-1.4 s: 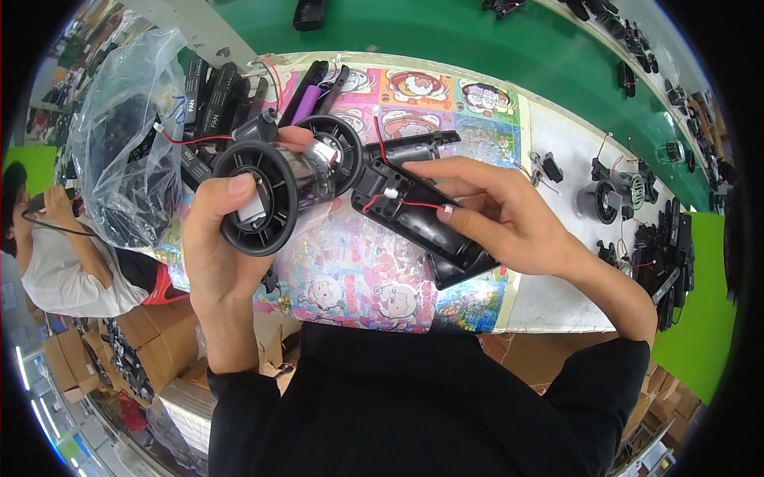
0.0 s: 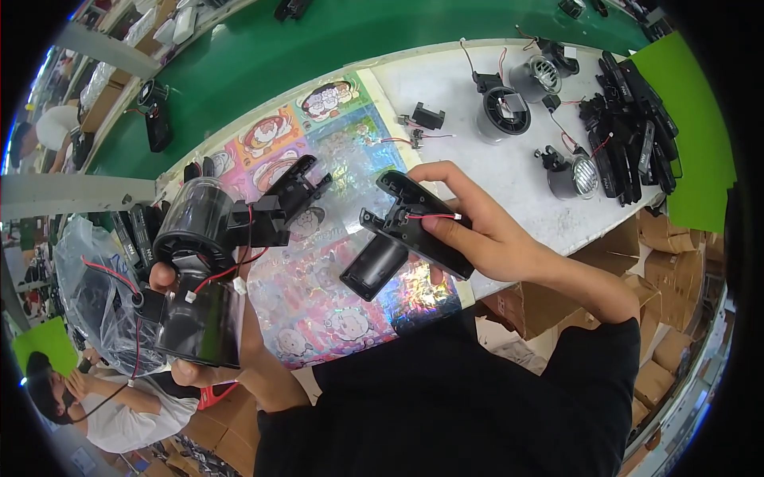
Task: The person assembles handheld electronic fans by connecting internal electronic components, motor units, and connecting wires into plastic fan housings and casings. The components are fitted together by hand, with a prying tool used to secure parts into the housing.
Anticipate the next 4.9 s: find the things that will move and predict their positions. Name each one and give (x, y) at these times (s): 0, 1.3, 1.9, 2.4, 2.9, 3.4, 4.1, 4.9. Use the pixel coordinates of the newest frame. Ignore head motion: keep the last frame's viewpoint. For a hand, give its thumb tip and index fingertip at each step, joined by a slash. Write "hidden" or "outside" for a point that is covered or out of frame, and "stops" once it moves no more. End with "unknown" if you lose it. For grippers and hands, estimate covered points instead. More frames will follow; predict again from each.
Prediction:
clear and black fan head: (199, 322) (259, 296) (322, 318) (285, 308) (310, 285) (305, 277) (297, 265) (303, 306)
clear and black fan head: (197, 227) (298, 213) (504, 197) (496, 188) stops
black handle casing: (420, 227) (600, 217) (600, 217) (597, 211) (666, 85) outside hidden hidden
small switch with red wire: hidden hidden hidden hidden hidden (480, 47) (467, 24) (452, 242)
left hand: (172, 380)/(152, 263) (218, 319)/(253, 224) (291, 351)/(313, 264) (265, 331)/(291, 261) (263, 325)/(326, 280) (277, 327)/(352, 285) (279, 283)/(308, 232) (307, 304)/(273, 257)
right hand: (430, 223)/(406, 193) (626, 231)/(640, 221) (515, 214)/(513, 203) (600, 243)/(623, 233) (661, 108)/(665, 127) outside (459, 2)/outside (436, 245)/(435, 230)

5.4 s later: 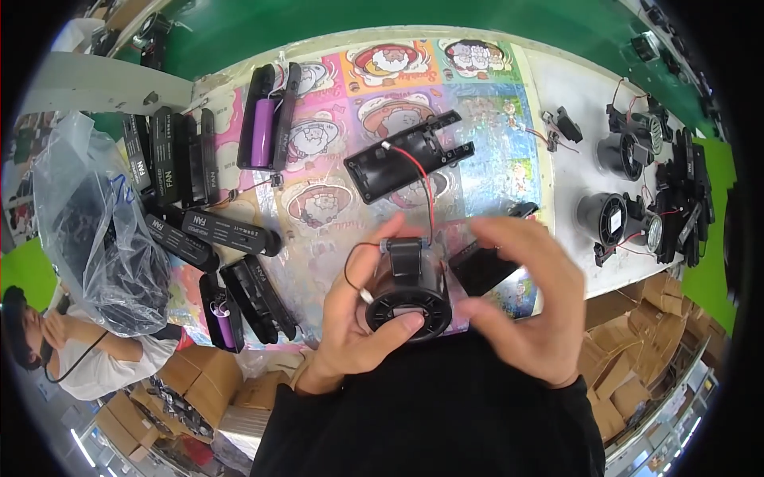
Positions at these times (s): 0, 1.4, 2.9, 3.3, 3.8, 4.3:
clear and black fan head: (408, 298) (287, 315) (284, 381) (288, 351) (409, 302) (452, 319)
black handle casing: hidden outside (389, 79) stops
small black hinge bracket: hidden hidden (130, 176) (186, 278) (404, 263) (487, 277)
left hand: (421, 314)/(381, 217) (327, 313)/(268, 247) (330, 376)/(293, 317) (331, 345)/(293, 270) (425, 295)/(402, 222) (483, 306)/(475, 242)
right hand: (484, 289)/(498, 229) outside (122, 188)/(116, 174) (164, 289)/(153, 277) (448, 278)/(389, 246) (471, 290)/(460, 211)

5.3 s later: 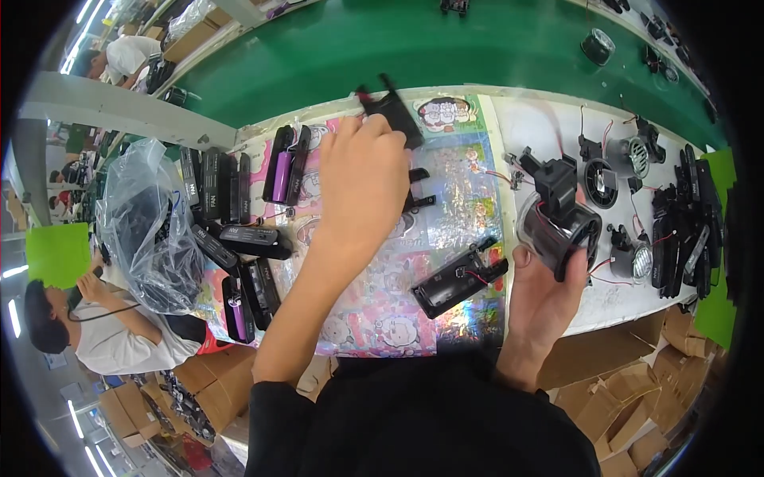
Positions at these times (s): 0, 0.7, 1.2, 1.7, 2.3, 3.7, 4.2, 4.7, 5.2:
clear and black fan head: (559, 233) (543, 253) (481, 136) (474, 151) (474, 151) (474, 151) (469, 145) (381, 212) (374, 230)
black handle casing: (392, 114) (375, 309) (328, 314) (317, 298) (326, 288) (364, 290) (351, 290) (388, 319) (377, 316)
small black hinge bracket: (552, 179) (520, 275) (453, 156) (431, 155) (431, 155) (431, 155) (423, 155) (352, 265) (364, 280)
small switch with red wire: hidden (388, 273) (397, 270) (402, 268) (388, 306) (385, 312) (353, 297) (412, 326) (405, 320)
left hand: (401, 158)/(395, 154) (369, 365)/(356, 327) (365, 330)/(330, 289) (298, 300)/(330, 261) (368, 305)/(338, 267) (326, 295)/(369, 255) (317, 270)/(352, 237) (382, 298)/(401, 252) (365, 288)/(395, 252)
right hand: (580, 254)/(566, 197) (578, 257)/(547, 208) (468, 142)/(509, 128) (414, 261)/(414, 247) (383, 310)/(371, 292) (404, 311)/(374, 280) (476, 173)/(494, 118) (378, 245)/(404, 156) (388, 291)/(375, 176)

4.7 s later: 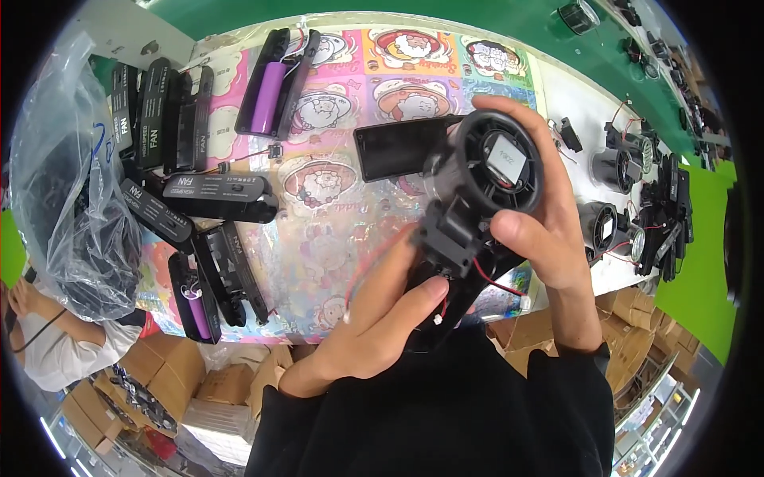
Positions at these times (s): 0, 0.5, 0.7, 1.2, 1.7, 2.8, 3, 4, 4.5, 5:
clear and black fan head: (489, 165) (482, 191) (470, 196) (440, 181) (452, 93) outside stops
black handle casing: (439, 304) (429, 304) (428, 301) (421, 303) (429, 252) outside stops
small black hinge bracket: (446, 243) (442, 262) (439, 256) (430, 252) hidden hidden hidden hidden hidden hidden
small switch with red wire: (443, 304) (431, 297) (426, 295) (422, 297) (426, 245) hidden hidden hidden hidden hidden
fan head with silver grille: (578, 16) (578, 16) (578, 16) (578, 16) (578, 16) outside outside (556, 177) (572, 174) (572, 174)
left hand: (437, 280)/(447, 215) (431, 271)/(441, 216) (432, 262)/(437, 223) (434, 261)/(439, 216) (439, 199)/(434, 131) outside outside outside outside unknown
right hand: (507, 217)/(482, 95) (482, 278)/(466, 111) (471, 271)/(451, 121) (457, 279)/(446, 107) (465, 199)/(480, 37) unknown

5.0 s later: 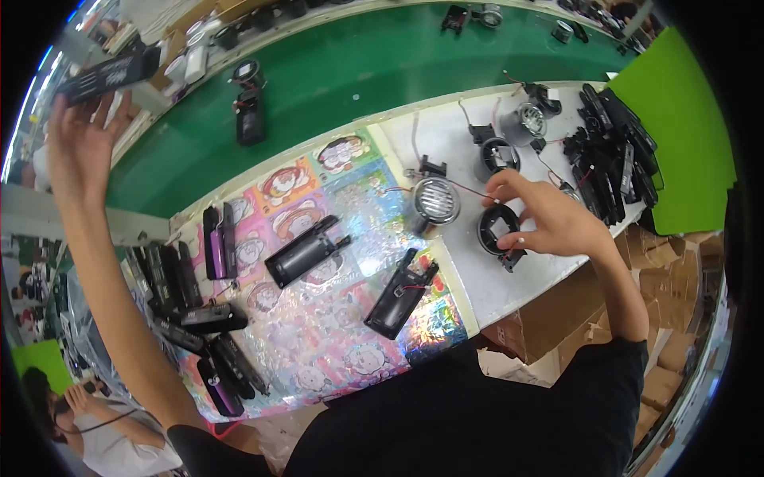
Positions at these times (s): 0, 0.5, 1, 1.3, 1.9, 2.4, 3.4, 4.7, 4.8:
clear and black fan head: (498, 229) (545, 238) (416, 301) (388, 307) (369, 285) (326, 157) (290, 44) stops
black handle casing: (110, 74) (344, 371) (391, 362) (383, 369) (359, 362) (336, 101) (292, 80) stops
clear and black fan head: (491, 17) hidden hidden hidden hidden hidden (461, 16) (248, 449) (243, 442)
left hand: (59, 106)/(80, 84) (287, 356)/(335, 311) (395, 367)/(401, 322) (389, 352)/(393, 319) (348, 338)/(334, 301) (342, 45)/(360, 58) (281, 84)/(278, 66) (264, 452)/(256, 407) (254, 444)/(252, 400)
right hand: (505, 246)/(490, 192) (554, 246)/(543, 210) (415, 323)/(408, 249) (381, 329)/(370, 259) (366, 347)/(356, 237) (415, 83)/(449, 14) (463, 21)/(465, 1) (154, 317)/(147, 308) (145, 320)/(143, 310)

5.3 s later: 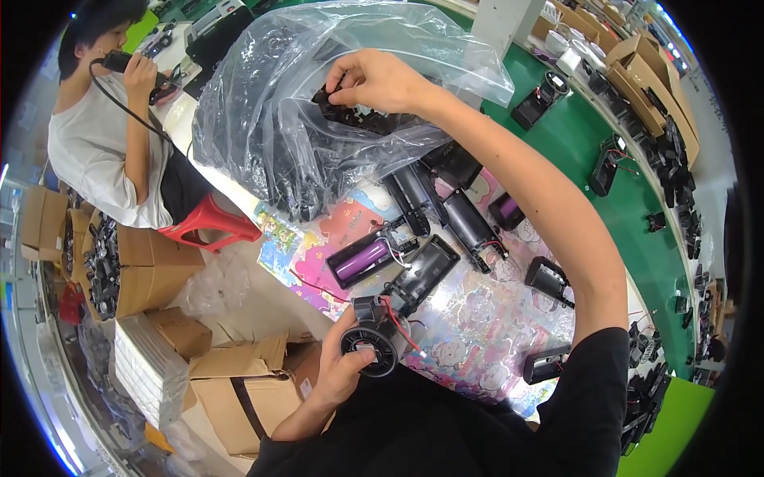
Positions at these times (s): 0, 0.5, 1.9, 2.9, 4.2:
clear and black fan head: (372, 343) (432, 328) (564, 333) (602, 361) (576, 388)
small black hinge bracket: (326, 98) (502, 230) (586, 307) (615, 330) (606, 352)
left hand: (367, 351)/(373, 303) (441, 342)/(441, 279) (574, 316)/(576, 290) (609, 340)/(600, 322) (604, 354)/(599, 349)
right hand: (332, 102)/(334, 92) (496, 247)/(488, 221) (593, 325)/(601, 289) (622, 344)/(623, 318) (605, 370)/(605, 344)

